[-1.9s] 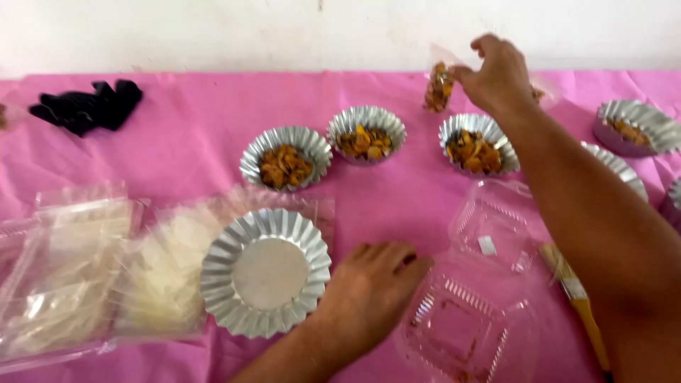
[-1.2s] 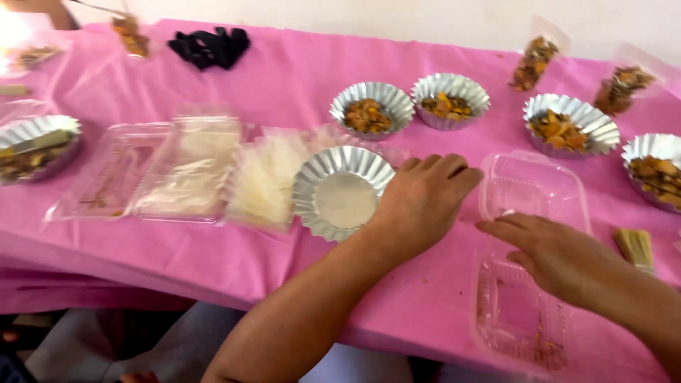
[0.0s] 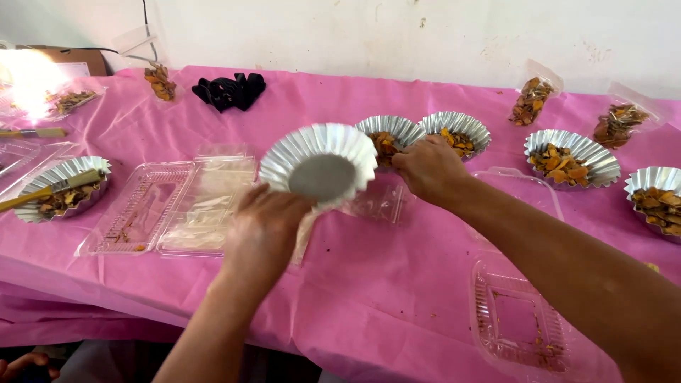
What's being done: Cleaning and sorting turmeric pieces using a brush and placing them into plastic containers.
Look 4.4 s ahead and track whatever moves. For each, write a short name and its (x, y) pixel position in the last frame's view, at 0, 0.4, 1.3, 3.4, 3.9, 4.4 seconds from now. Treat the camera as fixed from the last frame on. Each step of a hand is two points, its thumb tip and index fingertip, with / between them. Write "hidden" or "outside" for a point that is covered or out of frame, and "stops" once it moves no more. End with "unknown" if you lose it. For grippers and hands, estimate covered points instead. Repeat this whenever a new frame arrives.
empty fluted metal tin: (318, 168) (348, 119) (371, 146) stops
fluted metal tin of turmeric: (387, 140) (401, 265) (389, 241) stops
left hand: (299, 209)/(310, 210) (325, 153)/(340, 158) (364, 235)/(382, 241) (527, 210)/(517, 217) (516, 216)/(510, 219) (514, 210)/(518, 201)
right hand: (397, 164)/(401, 169) (440, 293)/(441, 303) (589, 280)/(582, 250) unknown

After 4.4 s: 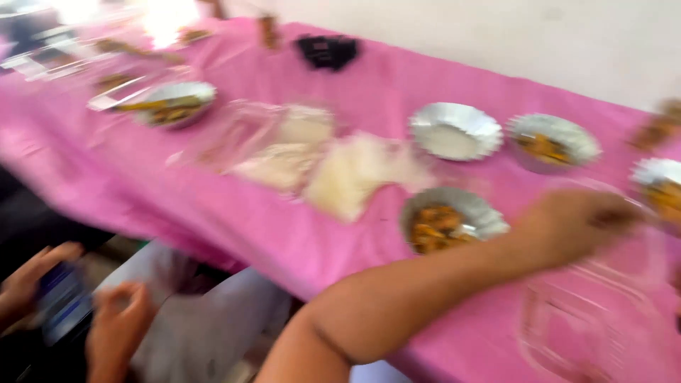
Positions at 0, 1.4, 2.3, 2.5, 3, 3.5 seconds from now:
yellow-handled brush: hidden outside outside outside (660, 239) (677, 239)
thin dried turmeric piece: hidden (596, 175) (613, 187) (646, 202) (648, 211) (643, 223)
left hand: (602, 228)/(611, 220) (589, 180)/(601, 167) (595, 188)/(612, 176) (634, 207)/(658, 195) (636, 203)/(665, 213) (641, 213)/(666, 197)

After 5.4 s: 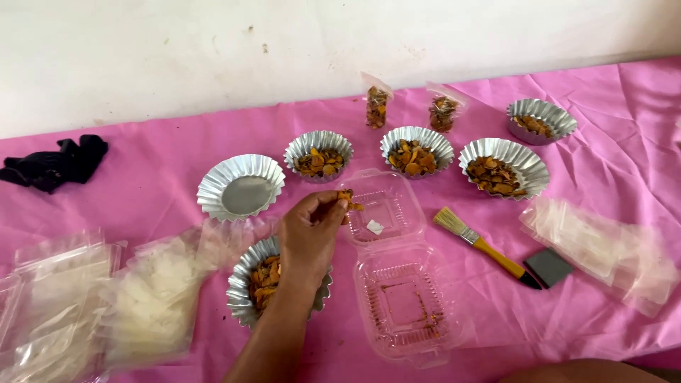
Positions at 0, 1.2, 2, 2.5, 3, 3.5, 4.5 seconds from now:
yellow-handled brush: (485, 247) (475, 180) (470, 224) (446, 234) (479, 230) (481, 178) (476, 195)
thin dried turmeric piece: (348, 199) (347, 197) (375, 217) (371, 211) (372, 212) (377, 240) (387, 296)
left hand: (346, 203)/(345, 194) (339, 202)/(342, 196) (366, 217)/(373, 210) (366, 217)/(373, 209) (366, 215)/(371, 209) (415, 268)/(411, 268) (250, 274)/(268, 271)

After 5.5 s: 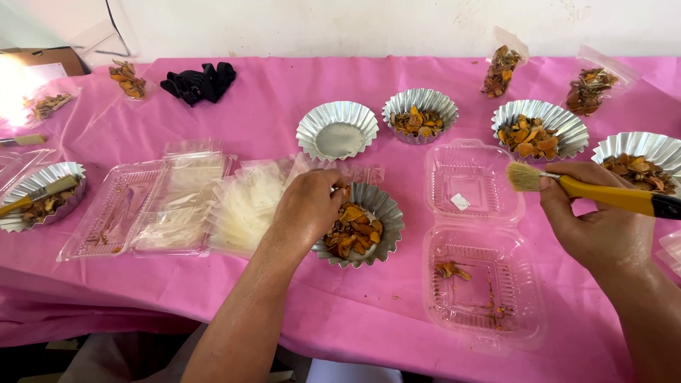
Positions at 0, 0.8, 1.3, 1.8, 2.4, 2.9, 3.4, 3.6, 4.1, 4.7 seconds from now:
yellow-handled brush: (596, 193) (593, 191) (592, 192) (566, 241) (581, 191) (584, 198) (568, 225) (582, 220) (581, 247) (577, 219)
broad dried turmeric slice: hidden hidden hidden (466, 165) (469, 169) (507, 186) (498, 196) (489, 184) (478, 180) (480, 175)
left hand: (339, 190)/(344, 191) (330, 210)/(342, 215) (336, 214)/(344, 218) (453, 172)/(457, 169) (457, 175)/(462, 170) (485, 195)/(496, 184) (485, 195)/(494, 187) (470, 188)/(479, 180) (458, 180)/(470, 167) (467, 184)/(475, 160)
right hand: (546, 179)/(546, 169) (546, 177)/(546, 169) (543, 179)/(546, 170) (510, 212)/(513, 190) (534, 177)/(535, 161) (529, 194)/(521, 181) (512, 200)/(514, 184) (536, 193)/(538, 179) (528, 210)/(521, 204) (524, 191)/(522, 192)

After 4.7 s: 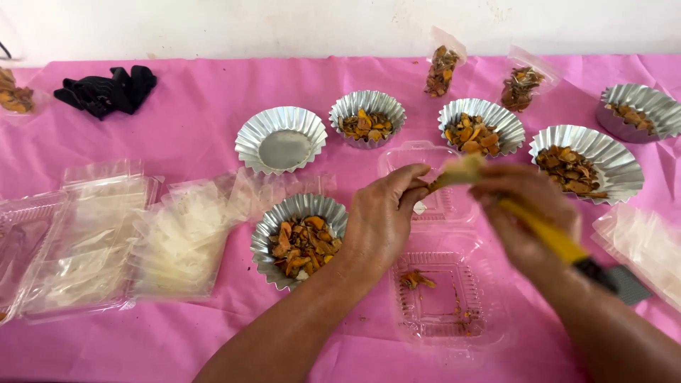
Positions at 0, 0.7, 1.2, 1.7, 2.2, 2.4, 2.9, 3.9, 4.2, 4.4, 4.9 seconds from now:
yellow-handled brush: (532, 221) (553, 198) (545, 193) (544, 196) (543, 196) (541, 200) (537, 202) (539, 264) (547, 258) (502, 242) (506, 229)
broad dried turmeric slice: (436, 183) (435, 268) stops
long curved turmeric piece: hidden hidden hidden hidden hidden hidden (316, 195) (424, 212) (418, 191) (422, 184) (424, 175)
left hand: (424, 192)/(430, 168) (348, 210)/(347, 219) (326, 222)/(328, 223) (300, 209)/(312, 213) (290, 211)/(308, 210) (299, 205)/(322, 190) (283, 207)/(328, 179) (414, 199)/(420, 174) (408, 183)/(405, 160) (413, 183)/(413, 165) (409, 173)/(405, 153)
right hand: (480, 196)/(478, 197) (503, 167)/(508, 170) (505, 173)/(506, 172) (497, 172)/(501, 170) (493, 171)/(499, 171) (490, 174)/(496, 171) (488, 177)/(492, 176) (484, 238)/(471, 212) (480, 222)/(471, 214) (461, 222)/(452, 214) (464, 208)/(456, 206)

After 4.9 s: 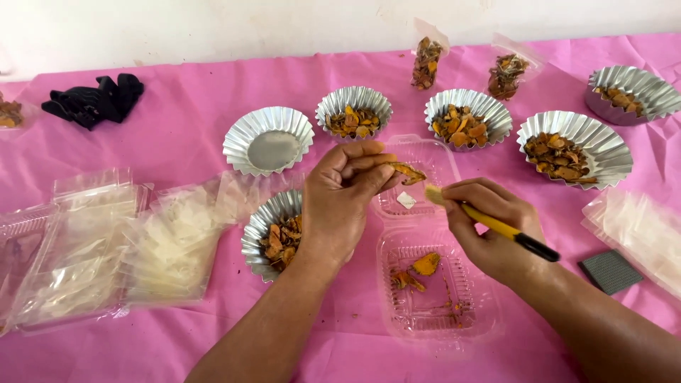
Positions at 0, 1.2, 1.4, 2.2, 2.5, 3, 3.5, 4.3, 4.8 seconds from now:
yellow-handled brush: (492, 222) (501, 272) (505, 225) (567, 185) (543, 181) (530, 169) (531, 177) (526, 214) (517, 255)
long curved turmeric piece: (408, 172) (427, 176) (421, 180) (444, 202) (438, 229) (428, 274) stops
small reddish turmeric piece: hidden hidden hidden hidden hidden hidden hidden (331, 183) (405, 197)
left hand: (391, 171)/(386, 151) (405, 197)/(411, 189) (408, 199)/(412, 191) (418, 219)/(427, 216) (409, 281)/(406, 287) (288, 224)/(300, 225) (288, 215)/(296, 222) (323, 190)/(334, 177) (396, 202)/(393, 157)
right hand: (449, 204)/(441, 202) (471, 237)/(470, 204) (471, 190)/(469, 183) (514, 161)/(524, 152) (519, 168)/(526, 151) (519, 166)/(519, 153) (511, 170)/(516, 156) (469, 199)/(472, 181) (456, 229)/(456, 218)

